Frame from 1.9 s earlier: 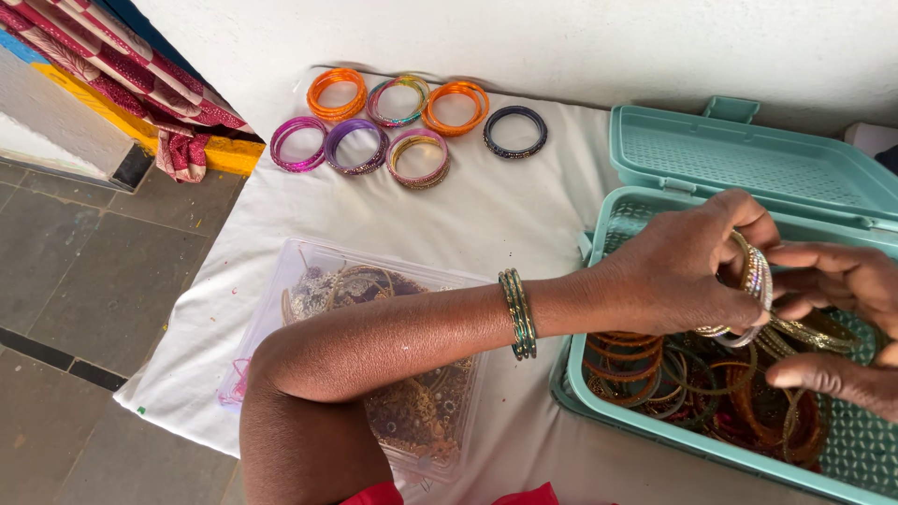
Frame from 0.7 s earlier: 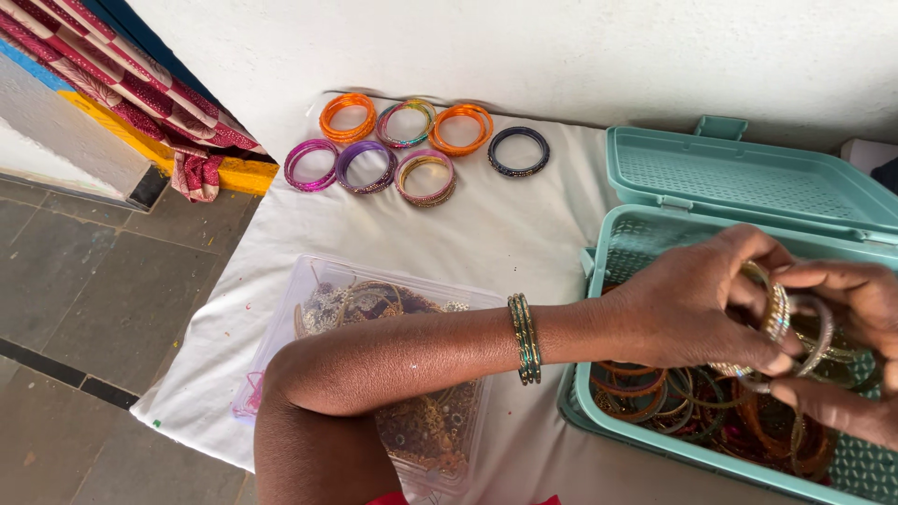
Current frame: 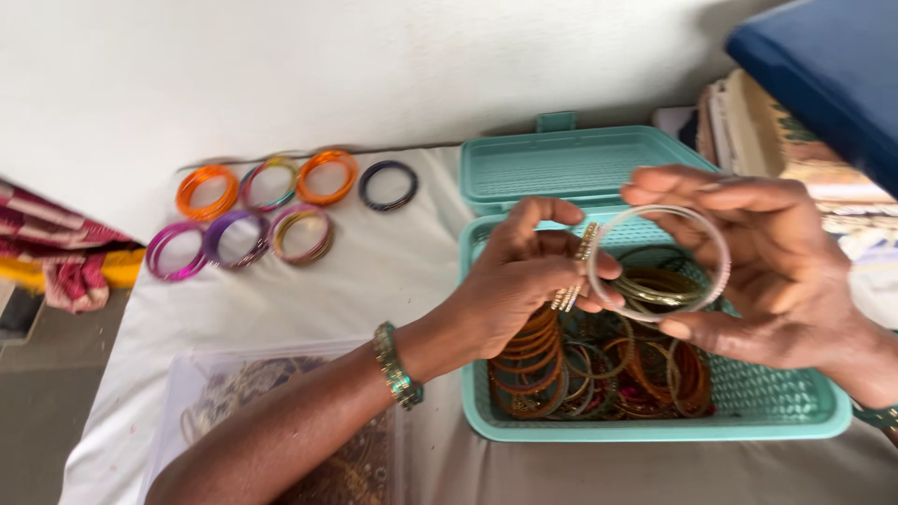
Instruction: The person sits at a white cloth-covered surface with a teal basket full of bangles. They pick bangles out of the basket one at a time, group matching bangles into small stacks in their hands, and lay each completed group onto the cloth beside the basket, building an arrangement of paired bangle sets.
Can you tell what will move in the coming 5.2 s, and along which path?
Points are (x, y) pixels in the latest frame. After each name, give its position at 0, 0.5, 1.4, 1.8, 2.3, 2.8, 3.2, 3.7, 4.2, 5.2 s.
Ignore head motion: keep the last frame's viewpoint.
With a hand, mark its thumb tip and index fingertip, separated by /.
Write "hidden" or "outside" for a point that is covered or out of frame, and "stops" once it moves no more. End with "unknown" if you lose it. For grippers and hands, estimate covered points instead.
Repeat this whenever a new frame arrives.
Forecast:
gold and silver bangle set: (624, 265) (581, 259) (578, 268) (594, 278) (602, 279) (619, 283) (627, 272) (640, 233) (599, 278) (591, 255)
left hand: (583, 266)/(580, 222) (572, 256)/(565, 215) (573, 268)/(577, 217) (596, 292)/(590, 227) (598, 281)/(607, 221) (607, 308)/(628, 231) (601, 306)/(613, 227) (561, 259)/(559, 204) (584, 275)/(587, 222) (569, 254)/(572, 205)
right hand: (673, 331)/(704, 206) (645, 298)/(609, 230) (629, 315)/(596, 229) (617, 330)/(599, 220) (615, 344)/(588, 216) (616, 340)/(583, 221) (626, 332)/(599, 213) (643, 297)/(629, 165) (616, 343)/(591, 219) (636, 302)/(604, 218)

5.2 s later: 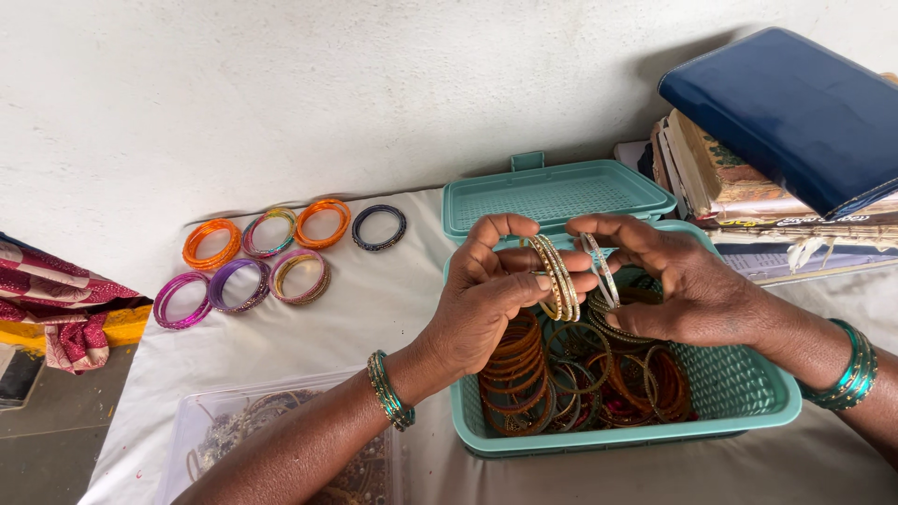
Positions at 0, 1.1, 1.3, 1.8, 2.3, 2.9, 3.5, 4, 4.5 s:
gold and silver bangle set: (564, 276) (573, 272) (574, 275) (573, 290) (581, 301) (614, 251) (618, 247) (625, 246) (633, 243)
single thin gold bangle: hidden hidden hidden hidden hidden (533, 269) (566, 260) (563, 258) (507, 311)
left hand: (542, 276)/(541, 233) (570, 318)/(549, 206) (585, 328)/(579, 211) (584, 342)/(611, 237) (582, 361)/(621, 242) (557, 306)/(539, 207) (557, 304)/(551, 214) (556, 299)/(543, 223) (530, 358)/(542, 334)
right hand: (612, 318)/(573, 243) (594, 335)/(577, 226) (594, 343)/(580, 229) (587, 358)/(562, 237) (594, 367)/(570, 248) (601, 312)/(619, 194) (607, 311)/(620, 192) (612, 311)/(629, 191) (618, 313)/(644, 182)

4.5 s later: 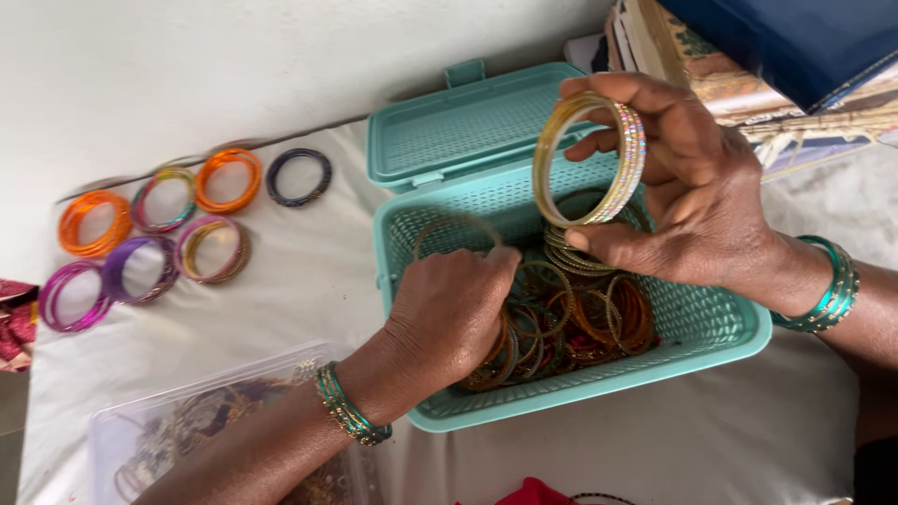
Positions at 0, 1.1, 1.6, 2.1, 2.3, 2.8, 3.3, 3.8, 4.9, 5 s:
gold and silver bangle set: (589, 161) (559, 216) (564, 264) (546, 263) (546, 261) (270, 197) (302, 237) (303, 225) (285, 238) (283, 239)
left hand: (487, 297)/(498, 270) (556, 288)/(555, 263) (570, 312)/(567, 262) (566, 320)/(558, 221) (569, 316)/(566, 212) (311, 209)/(268, 132) (331, 251)/(320, 204) (306, 248)/(323, 208) (309, 130)/(317, 101) (349, 133)/(361, 85)
right hand: (576, 243)/(599, 82) (584, 281)/(543, 150) (585, 290)/(523, 229) (580, 220)/(535, 258) (579, 214)/(534, 243) (606, 169)/(560, 168) (614, 161)/(571, 160) (609, 169)/(567, 167) (586, 205)/(566, 175) (583, 209)/(566, 180)

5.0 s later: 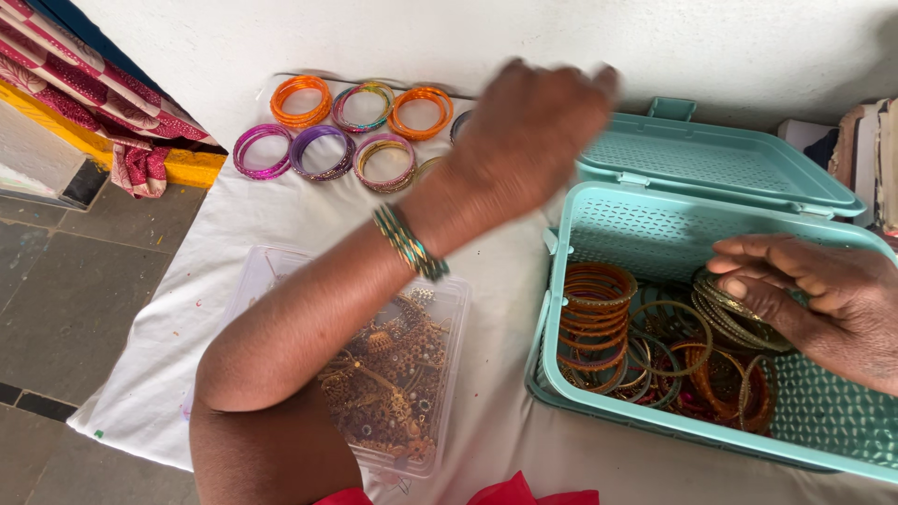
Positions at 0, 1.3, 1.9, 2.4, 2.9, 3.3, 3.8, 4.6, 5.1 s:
thick gold bangle stack: (744, 309) (735, 317) (734, 311) (748, 281) (756, 244) (778, 233) (783, 260) (761, 297) (731, 315)
left hand: (557, 124)/(593, 88) (572, 344)/(569, 344) (587, 341)/(583, 346) (612, 349)/(590, 351) (589, 351)/(573, 359) (600, 343)/(589, 340) (701, 390)/(751, 200) (695, 382)/(757, 247) (701, 369)/(754, 263)
right hand: (733, 288)/(724, 254) (744, 350)/(687, 299) (751, 368)/(669, 294) (771, 264)/(770, 217) outside/(786, 167) outside/(808, 145) outside/(780, 184) outside/(763, 200) (886, 347)/(757, 234)

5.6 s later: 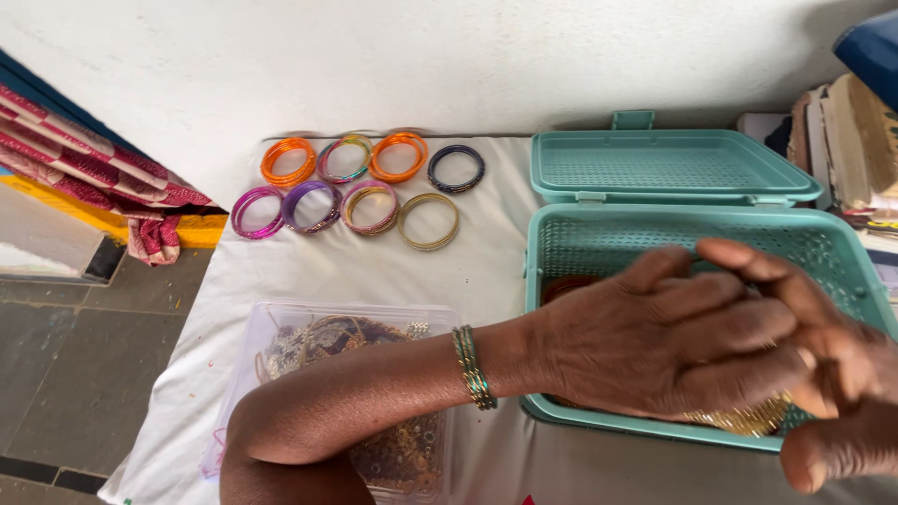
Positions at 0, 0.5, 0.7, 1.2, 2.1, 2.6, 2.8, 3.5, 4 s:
thick gold bangle stack: (737, 407) (753, 385) (753, 386) (769, 402) (505, 136) (505, 158) (508, 163) stops
left hand: (744, 380)/(795, 358) (767, 405)/(794, 418) (768, 396)/(797, 416) (732, 452)/(805, 341) (510, 174)/(496, 96) (508, 195)/(499, 124) (511, 199)/(509, 130) (538, 207)/(526, 125) (515, 193)/(515, 179)
right hand: (796, 446)/(703, 257) (729, 461)/(716, 293) (735, 467)/(715, 300) (786, 418)/(737, 274) (710, 496)/(637, 441) (714, 493)/(632, 457) (708, 482)/(630, 455) (708, 480)/(629, 453) (721, 483)/(636, 454)

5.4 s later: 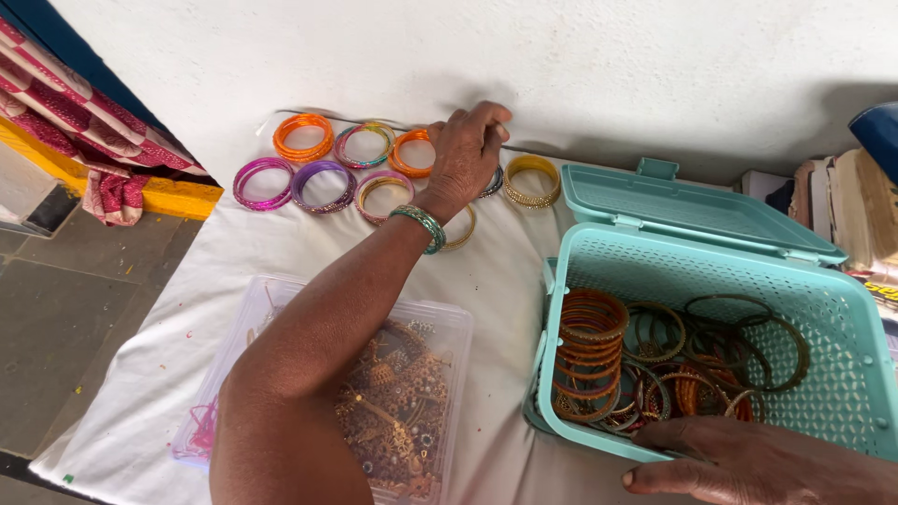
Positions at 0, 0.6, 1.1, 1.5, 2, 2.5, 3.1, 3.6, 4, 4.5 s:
small gold bangle set: hidden hidden (533, 168) (521, 144) (455, 208) (448, 215) stops
left hand: (503, 130)/(509, 125) (517, 205)/(515, 208) (528, 187)/(521, 189) (501, 145)/(503, 158) (460, 236)/(447, 236) (453, 244)/(444, 242) stops
right hand: outside/(640, 474) outside/(647, 477) outside/(651, 476) (695, 503)/(639, 470) outside/(629, 467) outside/(626, 481) outside/(624, 483) stops

